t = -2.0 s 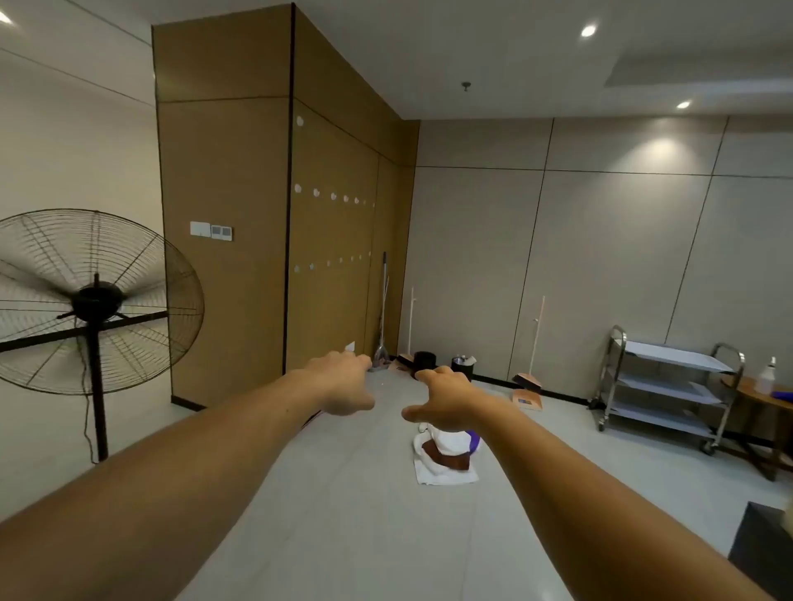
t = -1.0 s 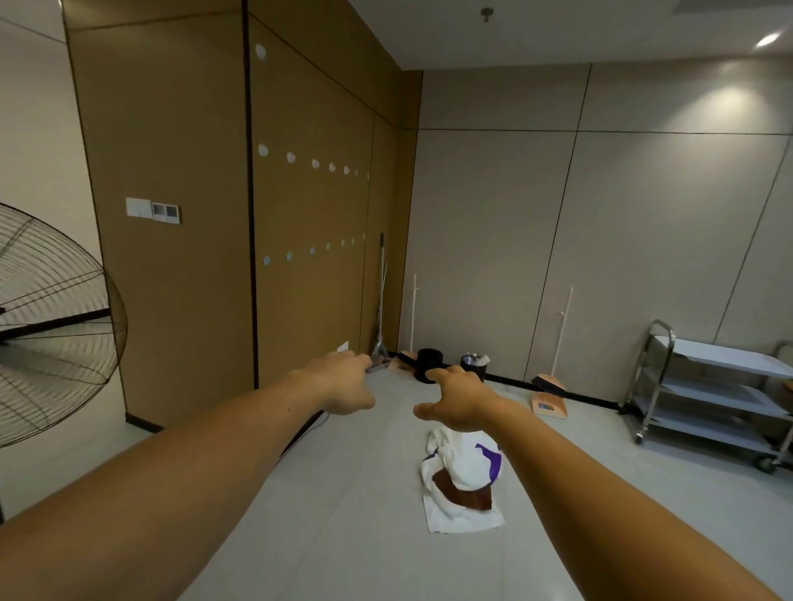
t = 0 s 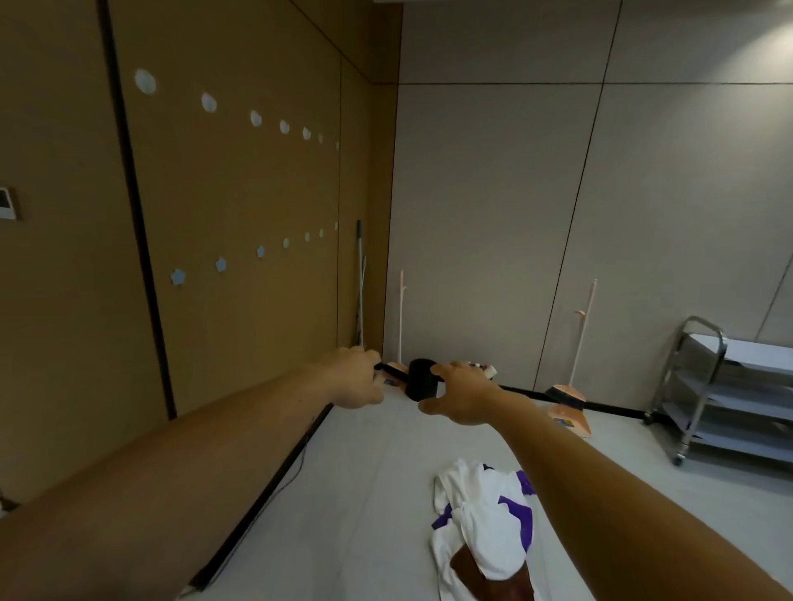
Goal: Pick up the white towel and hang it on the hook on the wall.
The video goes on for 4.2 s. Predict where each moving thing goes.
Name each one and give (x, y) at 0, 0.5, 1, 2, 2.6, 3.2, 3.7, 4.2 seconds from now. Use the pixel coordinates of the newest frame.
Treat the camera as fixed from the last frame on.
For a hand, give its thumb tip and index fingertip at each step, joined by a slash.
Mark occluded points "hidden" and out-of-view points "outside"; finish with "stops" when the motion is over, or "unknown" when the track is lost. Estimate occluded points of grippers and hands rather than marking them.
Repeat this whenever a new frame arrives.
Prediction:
white towel: (493, 545) (493, 545) (493, 545) (493, 545) (497, 533) (487, 412) (459, 345) (432, 303)
left hand: (382, 393)/(375, 367) (388, 342)/(387, 333) (426, 352)/(431, 340) (456, 449)/(456, 450) (452, 489)/(454, 490) (491, 391)/(488, 390) (476, 303)/(472, 305) (436, 304)/(427, 312)
right hand: (418, 404)/(430, 369) (410, 349)/(421, 335) (440, 356)/(454, 348) (466, 463)/(471, 471) (474, 503)/(473, 507) (515, 374)/(513, 375) (463, 321)/(467, 316) (435, 263)/(439, 264)

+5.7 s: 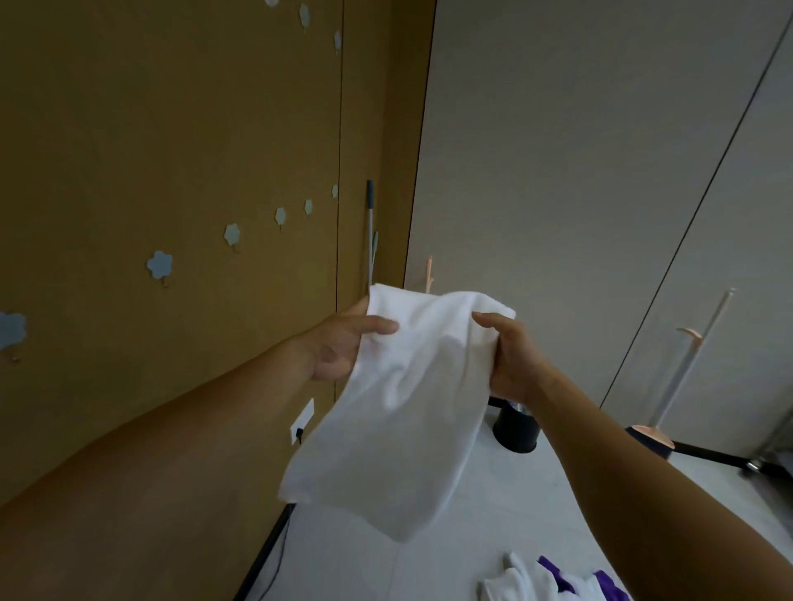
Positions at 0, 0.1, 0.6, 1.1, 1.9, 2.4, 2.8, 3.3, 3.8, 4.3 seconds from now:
white towel: (403, 415) (412, 424) (420, 449) (440, 426) (435, 422) (418, 405) (412, 404) (316, 450) outside outside
left hand: (398, 330)/(403, 308) (399, 366)/(409, 336) (359, 329)/(358, 335) (339, 339)/(336, 342) (318, 339)/(323, 324) (309, 344)/(299, 327) (273, 326)/(262, 341) outside/(47, 327) outside unknown
right hand: (469, 321)/(452, 321) (464, 324)/(447, 326) (520, 357)/(515, 364) (532, 345)/(529, 330) (519, 344)/(522, 349) (484, 339)/(491, 329) (459, 303)/(470, 307) (316, 321)/(310, 297) outside/(17, 229) outside

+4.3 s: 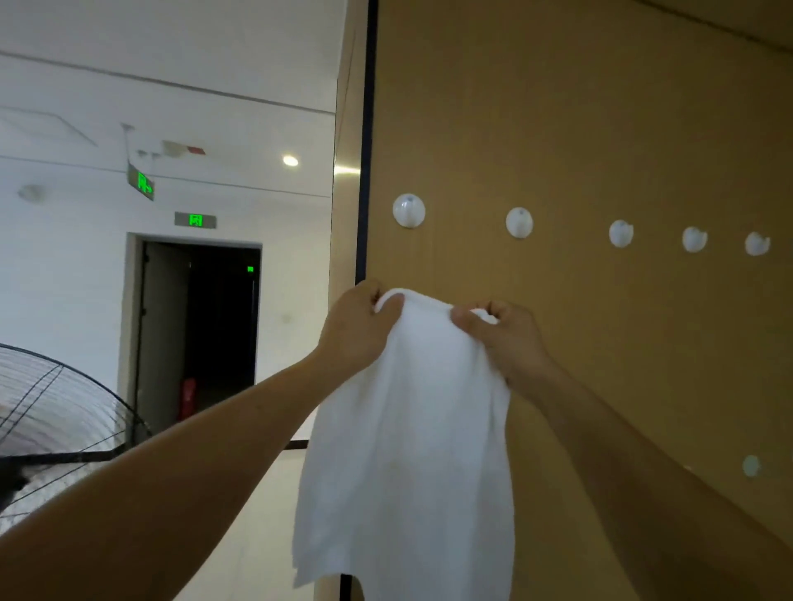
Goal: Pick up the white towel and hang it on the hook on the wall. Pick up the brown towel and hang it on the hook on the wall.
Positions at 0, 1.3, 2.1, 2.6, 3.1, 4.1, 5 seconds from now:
white towel: (415, 452) (446, 317) (455, 316) (394, 310) hidden hidden hidden
left hand: (396, 293)/(387, 312) (402, 240)/(403, 210) (430, 258)/(412, 270) (421, 371)/(407, 366) outside unknown
right hand: (452, 311)/(461, 323) (427, 228)/(414, 220) (431, 262)/(428, 265) (450, 405)/(442, 414) outside unknown

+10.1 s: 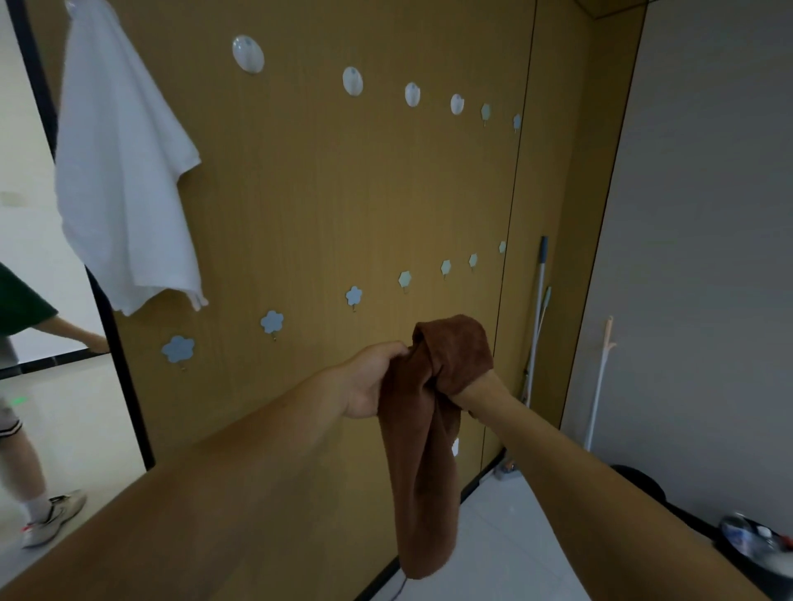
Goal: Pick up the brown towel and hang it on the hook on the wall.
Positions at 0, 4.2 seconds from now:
brown towel: (425, 421) (385, 436)
left hand: (415, 358)/(428, 376) (302, 378)/(290, 381)
right hand: (428, 376)/(436, 364) (460, 361)/(467, 360)

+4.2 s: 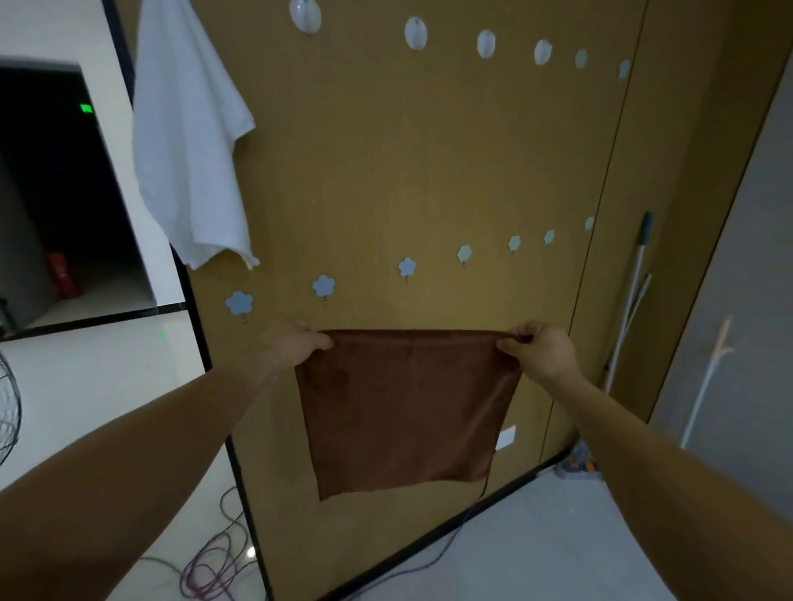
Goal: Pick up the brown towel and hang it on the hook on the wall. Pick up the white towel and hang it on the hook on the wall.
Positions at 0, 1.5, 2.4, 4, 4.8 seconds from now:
brown towel: (406, 409) (333, 339) (342, 367) (331, 365) hidden
left hand: (332, 341)/(322, 342) (301, 285)/(297, 298) (323, 320)/(321, 298) (348, 461)/(338, 437) outside
right hand: (497, 343)/(506, 343) (342, 284)/(347, 285) (339, 318)/(330, 303) (386, 458)/(395, 441) outside

